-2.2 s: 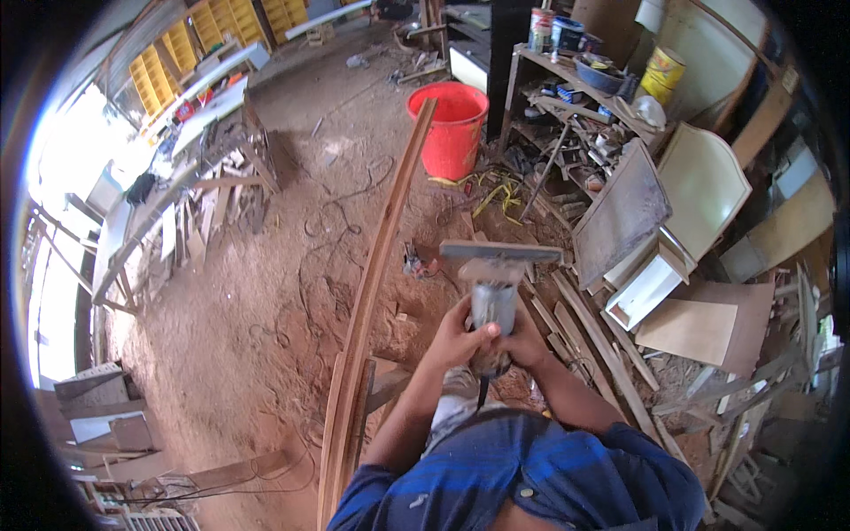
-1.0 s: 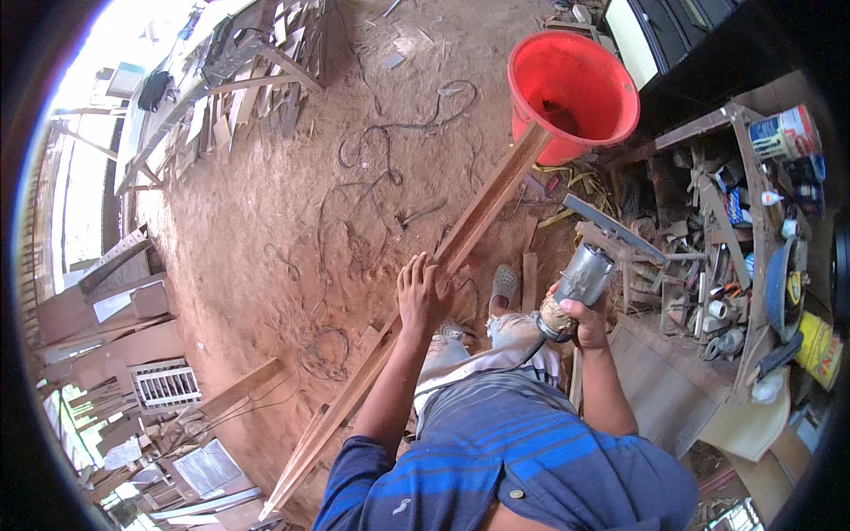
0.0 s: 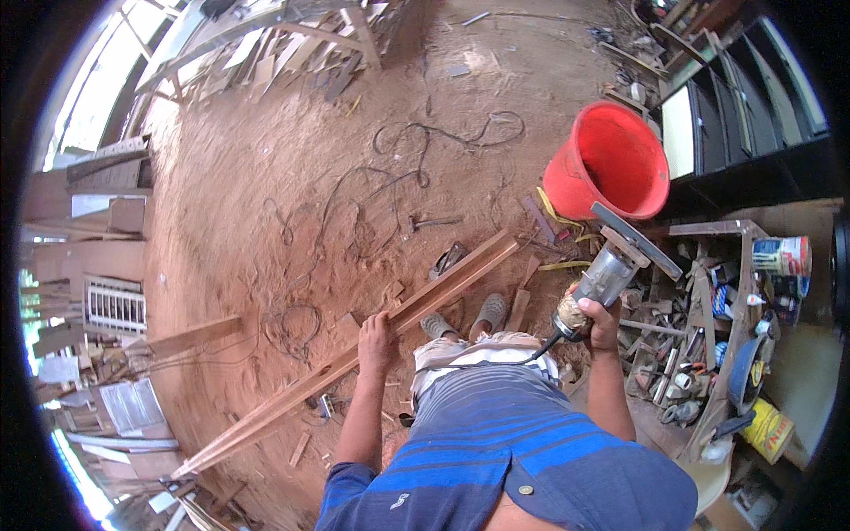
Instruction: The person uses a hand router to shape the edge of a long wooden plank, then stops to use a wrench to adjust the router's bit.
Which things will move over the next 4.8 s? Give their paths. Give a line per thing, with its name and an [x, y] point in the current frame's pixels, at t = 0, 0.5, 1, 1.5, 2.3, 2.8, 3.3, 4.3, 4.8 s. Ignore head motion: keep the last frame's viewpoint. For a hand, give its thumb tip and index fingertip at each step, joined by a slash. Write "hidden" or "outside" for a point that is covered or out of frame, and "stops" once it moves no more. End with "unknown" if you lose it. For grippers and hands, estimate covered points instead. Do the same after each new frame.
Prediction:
silver hand router motor: [594, 292] [559, 285] [620, 172] [673, 49] outside outside outside [191, 174] [188, 173]
clear router base with wooden fence: [630, 247] [592, 230] [660, 114] [699, 19] outside outside outside [161, 167] [163, 160]
black power cord: [525, 361] [495, 362] [536, 274] [580, 154] [432, 14] outside [375, 93] [217, 257] [163, 249]
white power strip: hidden [313, 411] [313, 411] [313, 411] [313, 411] [333, 275] [348, 299] stops
left hand: [395, 334]/[386, 312] [368, 360]/[357, 336] [506, 315]/[511, 305] [529, 201]/[526, 206] [443, 98]/[441, 96] [270, 25]/[277, 30] [334, 193]/[333, 201] [185, 356]/[188, 357] [138, 381]/[151, 376]
right hand: [583, 304]/[578, 285] [548, 301]/[545, 278] [612, 182]/[609, 145] [666, 53]/[656, 31] outside outside outside [193, 175]/[191, 182] [187, 175]/[187, 183]

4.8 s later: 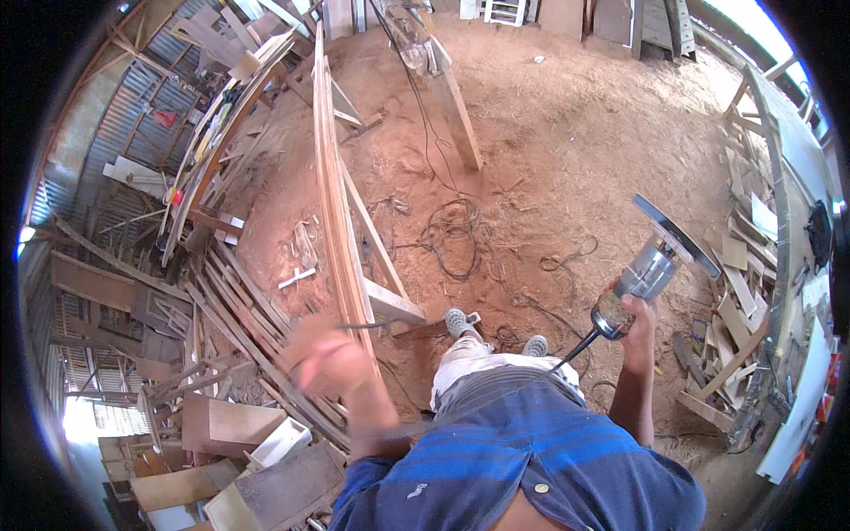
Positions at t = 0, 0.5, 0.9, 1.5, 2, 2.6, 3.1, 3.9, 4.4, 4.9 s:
silver hand router motor: [634, 288] [645, 294] [660, 348] [720, 334] [759, 265] [788, 280] [810, 285] [826, 240] [828, 242] [826, 260]
clear router base with wooden fence: [672, 242] [691, 251] [717, 324] [754, 309] [780, 238] [802, 272] [821, 278] hidden hidden hidden
black power cord: [478, 414] [570, 278] [530, 329] [680, 365] [733, 310] [771, 295] [801, 297] [817, 231] [819, 232] [817, 250]
left hand: [301, 360]/[323, 335] [507, 205]/[514, 205] [559, 225]/[565, 217] [729, 332]/[734, 326] [774, 251]/[765, 263] [800, 276]/[789, 279] [818, 276]/[810, 288] [834, 235]/[827, 256] unknown
right hand: [628, 298]/[625, 271] [637, 302]/[643, 276] [642, 347]/[662, 334] [707, 337]/[723, 313] [745, 343]/[740, 347] [771, 398]/[773, 398] [772, 407]/[773, 400] [830, 267]/[828, 273] [832, 271]/[829, 277] [834, 294]/[834, 299]

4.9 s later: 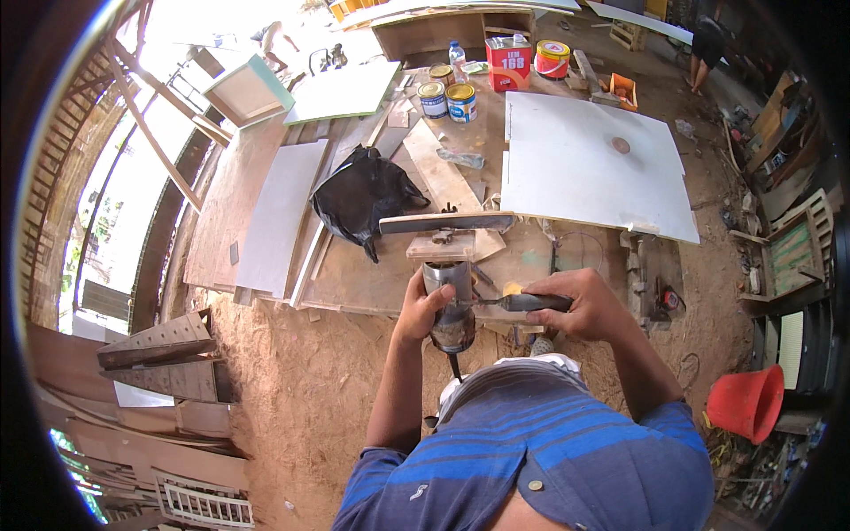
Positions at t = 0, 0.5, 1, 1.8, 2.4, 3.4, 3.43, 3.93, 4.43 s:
clear router base with wooden fence: [444, 236] [450, 234] [450, 229] [457, 226] [461, 229] [470, 242] [470, 242] [473, 241] [460, 230]
grey-handled screwdriver: [526, 303] [530, 297] [528, 301] [528, 301] [530, 318] [537, 330] [537, 330] [537, 326] [535, 301]
left hand: [450, 291]/[455, 265] [452, 286]/[461, 269] [452, 281]/[467, 265] [458, 278]/[467, 259] [463, 293]/[462, 262] [475, 308]/[467, 268] [475, 308]/[467, 267] [478, 304]/[472, 267] [465, 280]/[464, 262]
right hand: [533, 322]/[529, 294] [538, 316]/[531, 288] [537, 321]/[530, 289] [529, 323]/[525, 297] [531, 309]/[531, 336] [534, 334]/[533, 345] [534, 335]/[535, 347] [534, 339]/[534, 343] [535, 320]/[541, 299]

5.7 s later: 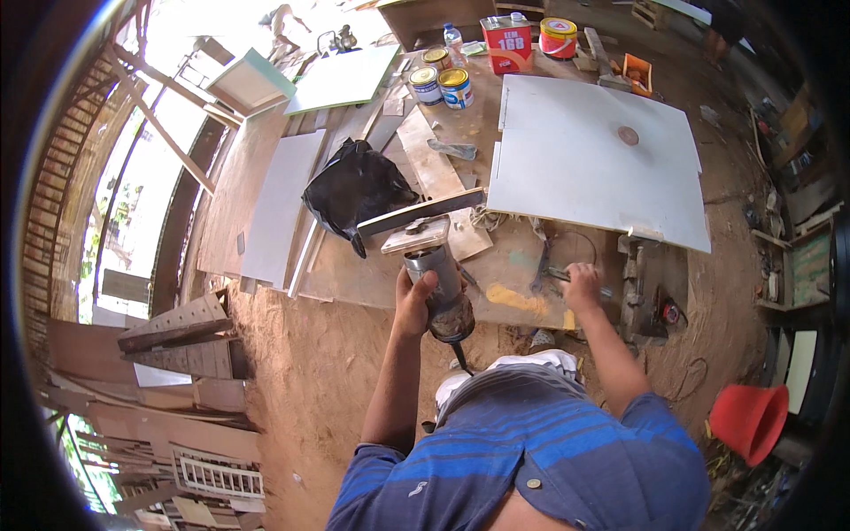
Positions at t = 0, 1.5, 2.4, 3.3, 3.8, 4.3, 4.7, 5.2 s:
silver hand router motor: [441, 295] [497, 287] [492, 293] [480, 299] [480, 298] [485, 300] [490, 310] [490, 305]
clear router base with wooden fence: [418, 226] [375, 238] stops
black power cord: [466, 368] [450, 327] hidden [431, 288] stops
grey-handled screwdriver: [571, 277] [576, 248] [576, 248] [576, 248] [585, 273] [604, 270] stops
small dark wrench: [563, 280] [563, 280] [525, 283] [507, 276] [477, 259] [484, 260] [503, 273] [505, 274]
larger wrench with purple string: [542, 265] [542, 265] [542, 265] [542, 265] [542, 265] [540, 270] [550, 277] [532, 295]
left hand: [430, 275]/[443, 258] [390, 267]/[371, 247] [499, 299]/[496, 270] [503, 286]/[503, 274] [489, 269]/[464, 242] [491, 270]/[467, 243] [509, 281]/[494, 253] [504, 270]/[499, 256]
right hand: [555, 285]/[562, 268] [471, 305]/[500, 321] [533, 290]/[536, 289] [511, 278]/[515, 273] [583, 287]/[589, 276] [535, 268]/[547, 275] [546, 281]/[552, 284] [530, 307]/[536, 299]

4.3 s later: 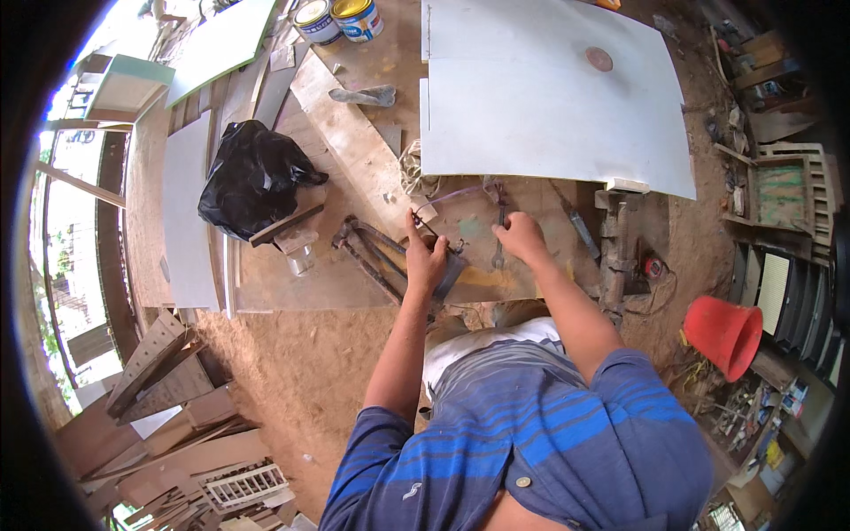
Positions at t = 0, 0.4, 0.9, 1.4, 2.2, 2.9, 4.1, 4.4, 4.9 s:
small dark wrench: [430, 230] [456, 240] [459, 247] [470, 267] [460, 251] [459, 253] [496, 294] [501, 312] [470, 271]
larger wrench with purple string: [501, 234] [518, 257] [499, 282] [504, 283] [481, 258] [471, 257] [534, 280] [530, 298] [530, 269]
left hand: [441, 239]/[405, 211] [465, 248]/[440, 217] [457, 240]/[448, 224] [468, 269]/[463, 254] [457, 261]/[445, 224] [480, 268]/[448, 226] [490, 306]/[499, 290] [494, 334]/[513, 320] [477, 280]/[479, 268]
right hand: [492, 226]/[508, 231] [512, 255]/[520, 255] [497, 285]/[503, 280] [502, 286]/[510, 282] [476, 260]/[482, 251] [467, 260]/[474, 255] [532, 287]/[523, 272] [539, 301]/[519, 283] [522, 275]/[518, 266]

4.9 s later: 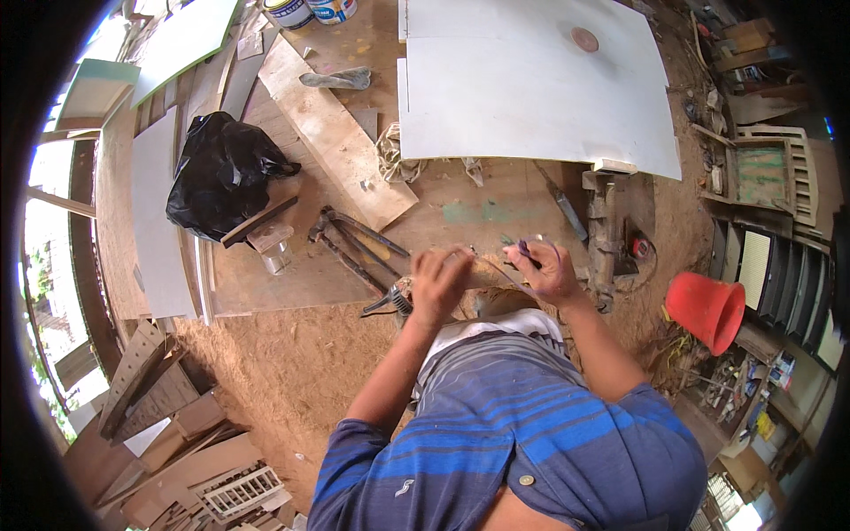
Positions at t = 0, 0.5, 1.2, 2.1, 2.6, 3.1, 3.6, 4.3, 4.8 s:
small dark wrench: [458, 258] [441, 232] [437, 232] hidden hidden hidden hidden hidden hidden
larger wrench with purple string: [523, 255] [472, 240] [444, 226] hidden hidden hidden hidden hidden [466, 227]
left hand: [465, 267]/[467, 254] [433, 216]/[428, 205] [455, 248]/[433, 210] [454, 245]/[434, 221] [460, 255]/[441, 225] [461, 256]/[443, 228] [463, 253]/[442, 222] [462, 253]/[444, 228] [468, 274]/[441, 232]
right hand: [512, 260]/[507, 250] [469, 237]/[472, 238] [437, 217]/[451, 222] [421, 190]/[431, 202] [429, 191]/[438, 205] [435, 193]/[443, 206] [437, 188]/[444, 201] [436, 188]/[442, 200] [452, 164]/[451, 187]

